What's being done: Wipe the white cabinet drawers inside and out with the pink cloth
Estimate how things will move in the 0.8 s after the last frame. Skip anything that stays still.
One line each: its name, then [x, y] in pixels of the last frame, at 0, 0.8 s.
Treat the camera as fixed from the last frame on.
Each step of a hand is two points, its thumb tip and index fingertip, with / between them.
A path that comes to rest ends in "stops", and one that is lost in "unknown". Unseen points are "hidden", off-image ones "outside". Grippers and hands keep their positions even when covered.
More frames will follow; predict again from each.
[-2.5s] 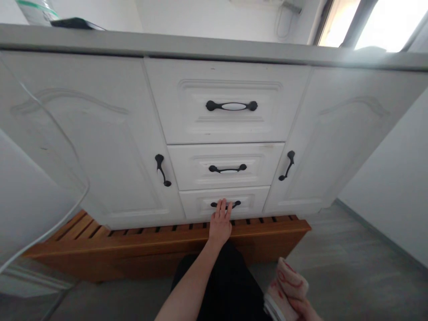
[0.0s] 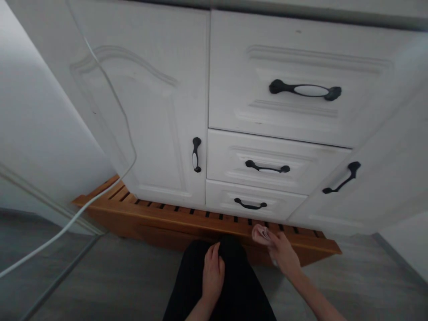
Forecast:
pink patterned cloth: [263, 237] [213, 217]
right hand: [273, 239]/[262, 227] [214, 218]/[210, 215]

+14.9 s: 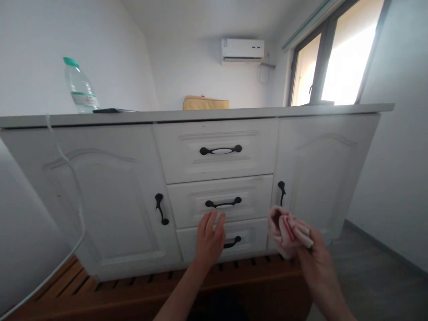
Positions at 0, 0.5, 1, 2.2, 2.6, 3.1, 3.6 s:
pink patterned cloth: [288, 232] [231, 185] [173, 195] [239, 201] [184, 188] [184, 224] [181, 202]
right hand: [292, 237]/[291, 224] [231, 195]/[230, 183] [179, 201]/[163, 198] [250, 205]/[241, 190] [186, 198]/[175, 184] [186, 233]/[174, 232] [183, 208]/[171, 202]

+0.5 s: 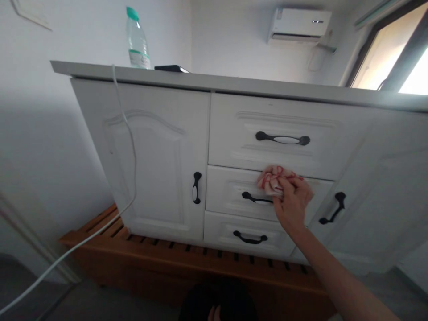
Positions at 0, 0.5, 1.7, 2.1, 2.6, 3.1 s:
pink patterned cloth: [278, 181] [212, 177] [290, 203] [226, 172] [213, 207] [218, 185]
right hand: [275, 192]/[276, 179] [216, 184]/[203, 177] [305, 212]/[297, 191] [225, 183]/[219, 166] [213, 217]/[203, 213] [218, 192]/[209, 183]

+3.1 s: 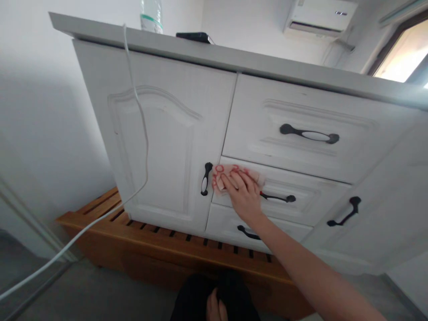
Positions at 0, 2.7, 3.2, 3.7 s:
pink patterned cloth: [231, 177] outside [241, 213] [219, 222]
white drawer with black handle: [250, 231] [263, 295] [261, 297] [262, 302]
left hand: [217, 298]/[216, 288] outside outside outside
right hand: [230, 185]/[222, 174] outside/[410, 307] [240, 213]/[234, 210] [218, 224]/[213, 210]

